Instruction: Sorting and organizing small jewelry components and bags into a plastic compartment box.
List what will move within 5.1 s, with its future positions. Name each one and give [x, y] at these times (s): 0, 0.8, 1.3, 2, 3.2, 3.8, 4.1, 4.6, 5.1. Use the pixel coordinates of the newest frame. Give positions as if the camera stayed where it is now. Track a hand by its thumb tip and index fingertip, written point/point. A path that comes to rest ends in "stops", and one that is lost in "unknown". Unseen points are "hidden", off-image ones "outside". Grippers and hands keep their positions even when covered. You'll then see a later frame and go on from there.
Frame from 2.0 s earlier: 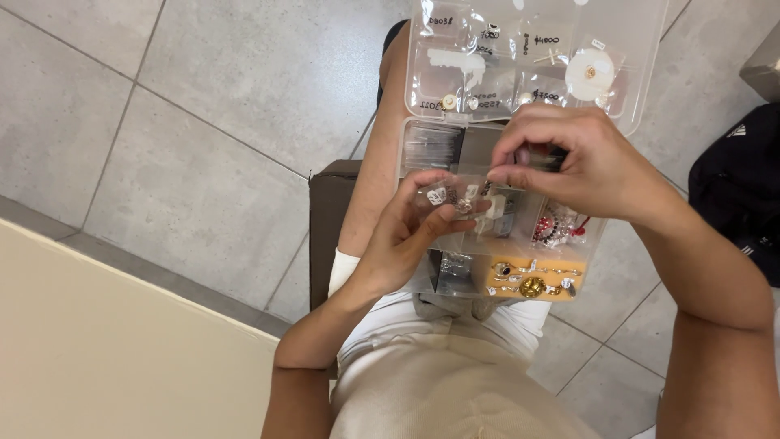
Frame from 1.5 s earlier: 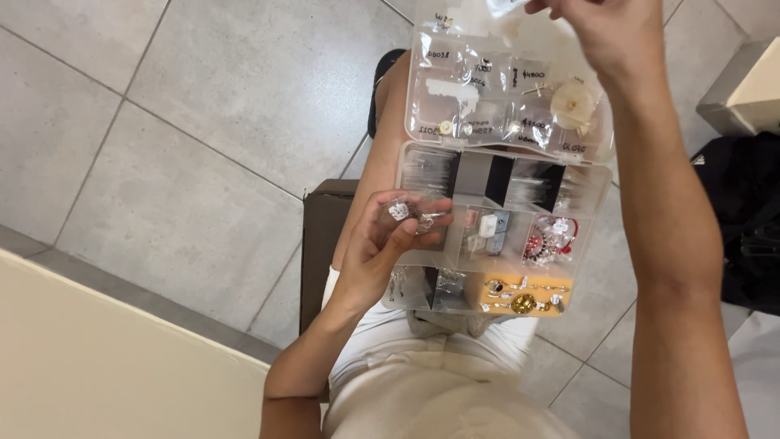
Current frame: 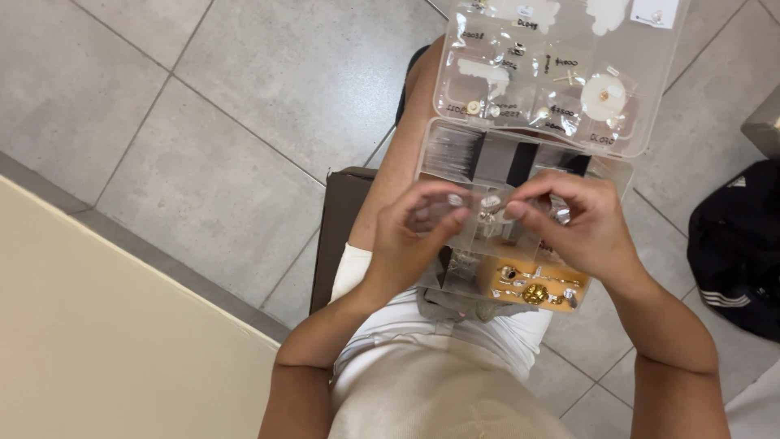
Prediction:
small clear bag with tagged jewelry: [491, 206] [640, 35] [572, 23] hidden hidden hidden hidden hidden hidden
small clear bag with gold charm: [448, 204] [432, 194] [436, 198] [498, 223] [521, 245] [627, 101] [532, 222] hidden hidden
clear zip bag for the blue pendant: hidden hidden hidden [439, 201] [439, 201] [439, 201] [439, 201] [453, 203] [463, 208]
left hand: [469, 213]/[464, 188] [446, 198]/[443, 184] [447, 205]/[450, 189] [479, 235]/[473, 223] [487, 239]/[493, 232] [391, 204]/[392, 199] [439, 220]/[445, 214] [435, 197]/[444, 193] [455, 222]/[466, 202]
right hand: [509, 207]/[511, 203] [654, 40]/[682, 23] [586, 28]/[596, 8] [514, 218]/[519, 229] [524, 240]/[536, 235] [622, 118]/[653, 83] [536, 236]/[556, 209] unknown

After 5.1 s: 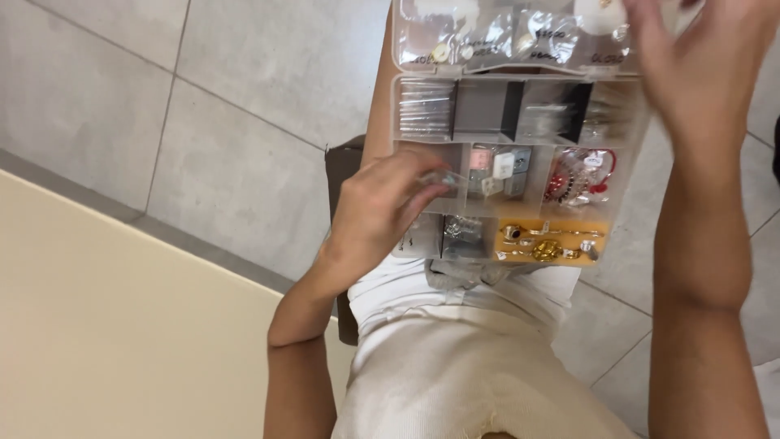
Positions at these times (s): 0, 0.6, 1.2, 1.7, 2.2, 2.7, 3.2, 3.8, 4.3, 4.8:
clear zip bag for the blue pendant: [439, 180] [546, 133] [676, 64] [599, 99] [607, 126] [602, 165] [621, 154] [548, 153] [529, 172] [524, 167]
blue bead pendant with gold ring: hidden [579, 139] [756, 61] [636, 107] [627, 137] [620, 162] [641, 145] hidden hidden hidden
left hand: [432, 196]/[438, 174] [513, 163]/[510, 105] [625, 125]/[571, 57] [601, 91]/[582, 88] [599, 138]/[610, 132] [585, 228]/[593, 218] [584, 190]/[583, 173] [563, 180]/[563, 178] [536, 224]/[537, 230] [484, 164]/[462, 124]
right hand: [617, 16]/[658, 35] [593, 147]/[602, 146] outside [652, 127]/[653, 94] [618, 131]/[621, 118] [636, 108]/[624, 112] [675, 108]/[666, 106] [551, 155]/[553, 119] [553, 151]/[533, 139] [566, 188]/[582, 179]

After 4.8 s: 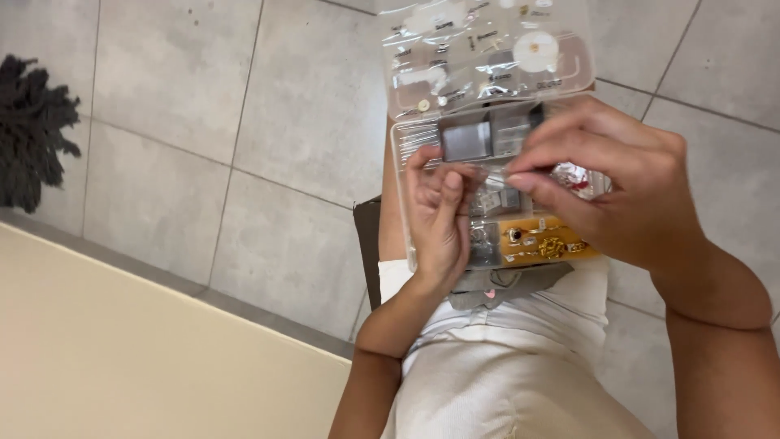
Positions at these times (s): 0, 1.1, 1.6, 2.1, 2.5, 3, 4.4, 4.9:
clear zip bag for the blue pendant: [485, 174] [470, 167] [477, 171] [547, 131] [566, 148] [549, 187] [447, 215] [435, 196]
blue bead pendant with gold ring: hidden hidden [477, 191] [476, 223] [435, 217] hidden hidden hidden
left hand: [456, 179]/[439, 154] [456, 160]/[457, 147] [461, 163]/[467, 154] [458, 164]/[491, 154] [420, 172]/[430, 191] [451, 184]/[465, 160] [444, 221]/[445, 201] [435, 202]/[427, 195]
right hand: [503, 178]/[513, 169] [485, 172]/[498, 163] [492, 169]/[521, 171] [585, 112]/[599, 106] [592, 139]/[612, 133] [556, 167]/[554, 168] [470, 215]/[470, 202] [503, 199]/[509, 170]

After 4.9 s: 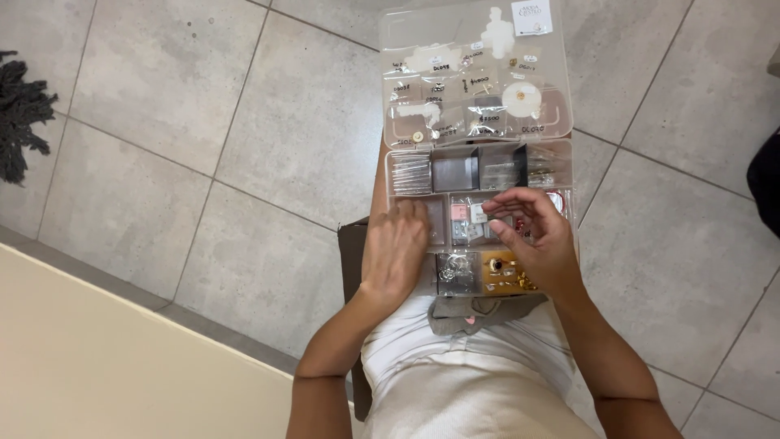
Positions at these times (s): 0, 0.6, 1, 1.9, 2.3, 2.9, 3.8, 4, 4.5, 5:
blue bead pendant with gold ring: hidden [461, 207] [480, 222] [499, 225] [499, 229] [499, 236] [512, 231] [528, 242] [547, 248] [562, 257]
left hand: [426, 226]/[418, 218] [453, 202]/[475, 175] [472, 214]/[485, 185] [496, 232]/[496, 210] [502, 238]/[480, 213] [496, 240]/[496, 236] [474, 238]/[468, 217] [451, 236]/[450, 220] [418, 232]/[418, 221] [404, 233]/[429, 221]
right hand: [493, 226]/[499, 200] [470, 226]/[478, 214] [474, 226]/[483, 217] [505, 224]/[510, 216] [500, 231]/[509, 215] [502, 230]/[501, 220] [522, 225]/[523, 219] [533, 227]/[529, 227] [547, 232]/[541, 237] [551, 234]/[561, 245]

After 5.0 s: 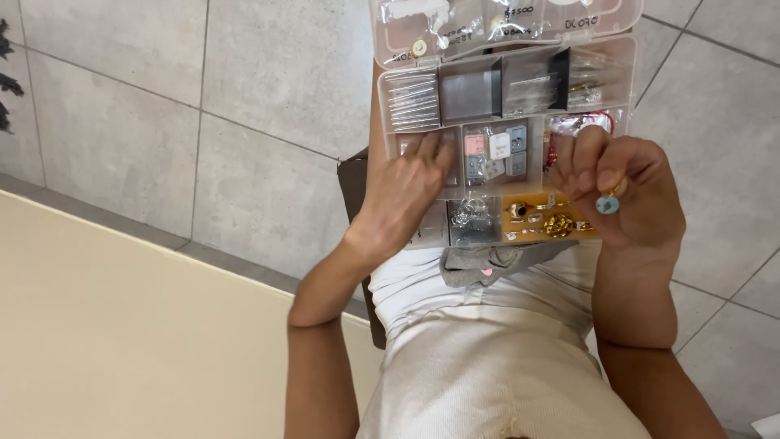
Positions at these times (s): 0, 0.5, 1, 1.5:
clear zip bag for the blue pendant: [433, 162] [434, 167] [486, 201] [502, 196]
blue bead pendant with gold ring: [607, 204] [587, 223] [509, 245] [513, 223]
left hand: [409, 170]/[439, 154] [409, 163]/[421, 159] [488, 211]/[472, 186] [485, 200]/[507, 190]
right hand: [595, 173]/[609, 190] [599, 209]/[588, 204] [522, 233]/[523, 230] [526, 216]/[528, 214]

